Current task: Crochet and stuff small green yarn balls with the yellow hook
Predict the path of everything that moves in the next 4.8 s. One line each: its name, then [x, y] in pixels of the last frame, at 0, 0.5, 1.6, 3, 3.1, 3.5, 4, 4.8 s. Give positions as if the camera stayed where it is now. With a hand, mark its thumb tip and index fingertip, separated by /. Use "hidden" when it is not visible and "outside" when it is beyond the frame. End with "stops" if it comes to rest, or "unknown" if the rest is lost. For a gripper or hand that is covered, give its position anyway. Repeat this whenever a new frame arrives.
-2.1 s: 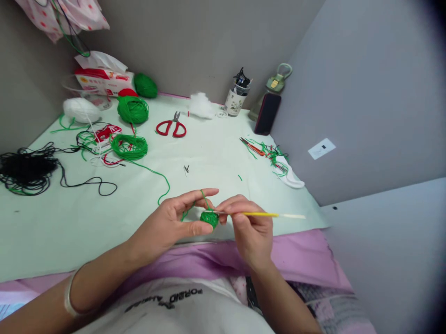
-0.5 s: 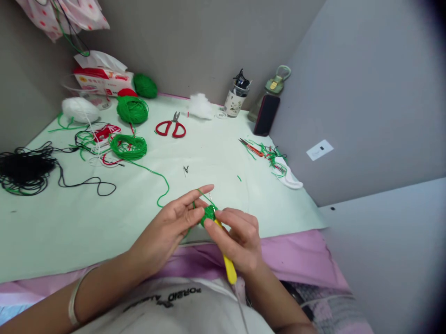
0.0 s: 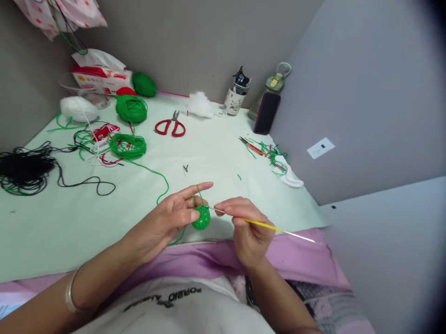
yellow crochet hook: [262, 225] [255, 199] [269, 210] [253, 198] [254, 198] [261, 205] [263, 218] [254, 246]
left hand: [205, 211]/[213, 185] [205, 208]/[218, 194] [205, 202]/[212, 202] [213, 215]/[210, 177] [213, 215]/[208, 177] [215, 217]/[206, 176] [214, 216]/[207, 177] [212, 214]/[211, 184]
right hand: [234, 218]/[224, 213] [243, 200]/[233, 205] [242, 205]/[232, 203] [233, 199]/[223, 203] [235, 200]/[224, 203] [238, 206]/[225, 208] [231, 216]/[218, 214] [224, 224]/[218, 217]

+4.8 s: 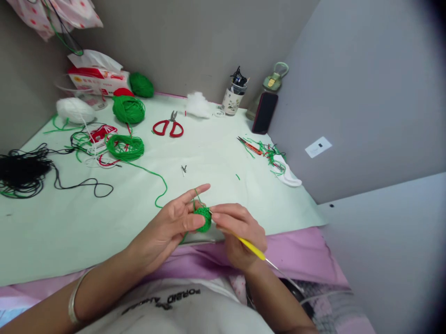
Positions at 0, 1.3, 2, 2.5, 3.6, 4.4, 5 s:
small green crocheted ball: [203, 220] [203, 212] [201, 210] [206, 215] [195, 212] [198, 216] [205, 214]
yellow crochet hook: [251, 247] [255, 206] [260, 216] [250, 243] [255, 212] [255, 205] [254, 211]
left hand: [210, 215]/[209, 185] [209, 218]/[208, 184] [205, 215]/[207, 186] [213, 217]/[207, 183] [197, 212]/[209, 191] [201, 210]/[210, 190] [208, 206]/[216, 188]
right hand: [222, 225]/[215, 219] [234, 205]/[226, 208] [232, 213]/[221, 214] [221, 220]/[213, 216] [233, 209]/[225, 209] [237, 202]/[230, 204] [223, 204]/[217, 201]

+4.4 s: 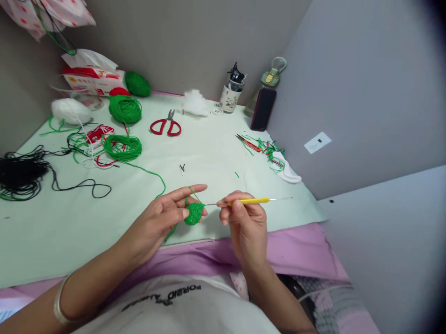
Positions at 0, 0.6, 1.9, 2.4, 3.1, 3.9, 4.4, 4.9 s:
yellow crochet hook: [251, 201] [249, 207] [243, 219] [251, 205] [261, 203] [254, 202] [215, 244] [242, 198]
left hand: [196, 208]/[206, 187] [203, 203]/[211, 185] [197, 195]/[204, 181] [195, 202]/[203, 185] [198, 198]/[205, 193] [201, 200]/[205, 189] [202, 198]/[197, 172] [202, 200]/[203, 177]
right hand: [233, 198]/[225, 201] [218, 201]/[212, 198] [213, 205]/[206, 200] [226, 202]/[221, 201] [233, 193]/[228, 191] [223, 198]/[218, 196] [206, 212]/[194, 203] [214, 194]/[206, 193]

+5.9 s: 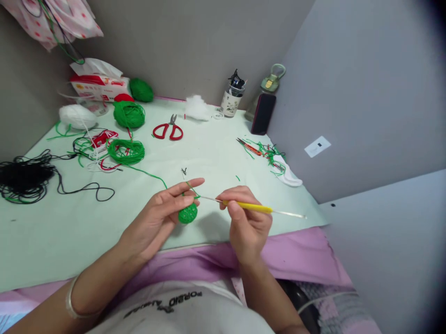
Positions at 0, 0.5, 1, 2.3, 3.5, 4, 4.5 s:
small green crocheted ball: [187, 213] [195, 217] [199, 220] [198, 219] [188, 209] [194, 191] [192, 195]
yellow crochet hook: [253, 207] [238, 206] [241, 222] [237, 199] [238, 180] [220, 160] [222, 164]
left hand: [201, 197]/[204, 181] [203, 197]/[204, 179] [205, 197]/[206, 179] [208, 199]/[206, 179] [209, 179]/[200, 185] [198, 146]/[184, 158] [198, 152]/[185, 169]
right hand: [223, 202]/[212, 200] [215, 199]/[205, 196] [216, 206]/[203, 200] [216, 193]/[206, 193] [213, 179]/[210, 178] [180, 188]/[193, 203] [176, 194]/[184, 203]

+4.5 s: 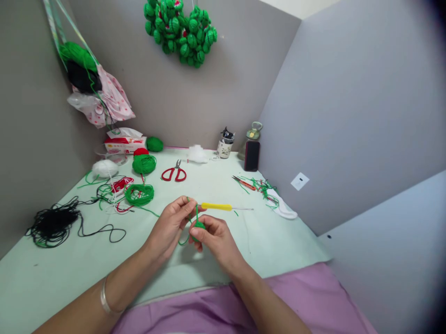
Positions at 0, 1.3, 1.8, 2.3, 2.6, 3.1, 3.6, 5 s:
small green crocheted ball: [199, 228] [200, 227] [197, 233] [190, 239] [185, 239] [184, 233] [155, 193] [171, 189]
yellow crochet hook: [217, 206] [217, 206] [230, 222] [217, 252] [237, 221] [219, 217] [179, 167] [193, 176]
orange thread snips: [245, 184] [245, 184] [245, 184] [245, 184] [245, 184] [245, 184] [240, 182] [189, 201]
left hand: [202, 200]/[193, 210] [202, 200]/[193, 206] [207, 209]/[203, 211] [205, 217]/[205, 203] [204, 220]/[205, 205] [197, 210]/[192, 215] [157, 173]/[155, 173] [172, 170]/[172, 170]
right hand: [189, 228]/[193, 235] [187, 235]/[195, 228] [212, 218]/[206, 213] [210, 228]/[199, 220] [219, 218]/[213, 218] [202, 224]/[197, 215] [234, 184]/[237, 179] [187, 207]/[195, 210]

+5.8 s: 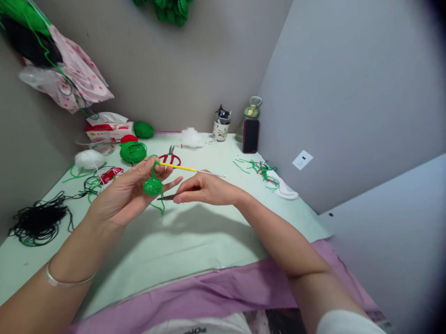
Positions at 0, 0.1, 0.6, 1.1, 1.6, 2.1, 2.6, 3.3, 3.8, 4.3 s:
small green crocheted ball: [153, 186] [158, 179] [172, 202] [164, 195] [155, 194] [166, 194] [168, 193] [162, 206] [172, 193] [168, 186]
yellow crochet hook: [183, 168] [181, 166] [209, 181] [196, 190] [194, 185] [203, 172] [205, 171] [198, 177] [210, 167] [209, 166]
orange thread snips: [177, 197] [177, 202] [192, 215] stops
left hand: [155, 159]/[153, 163] [154, 158]/[151, 162] [187, 183]/[184, 182] [183, 188]/[182, 187] [173, 190]/[170, 193] [166, 178]/[180, 187] [174, 187]/[180, 183] [174, 185]/[176, 196] [174, 185]/[180, 188] [171, 184]/[175, 183]
right hand: [172, 203]/[183, 208] [174, 210]/[182, 212] [194, 170]/[184, 156] [178, 187]/[180, 196] [171, 188]/[173, 196] [184, 173]/[183, 180] [186, 170]/[185, 176] [177, 179]/[178, 188] [190, 166]/[190, 174] [190, 168]/[189, 174]

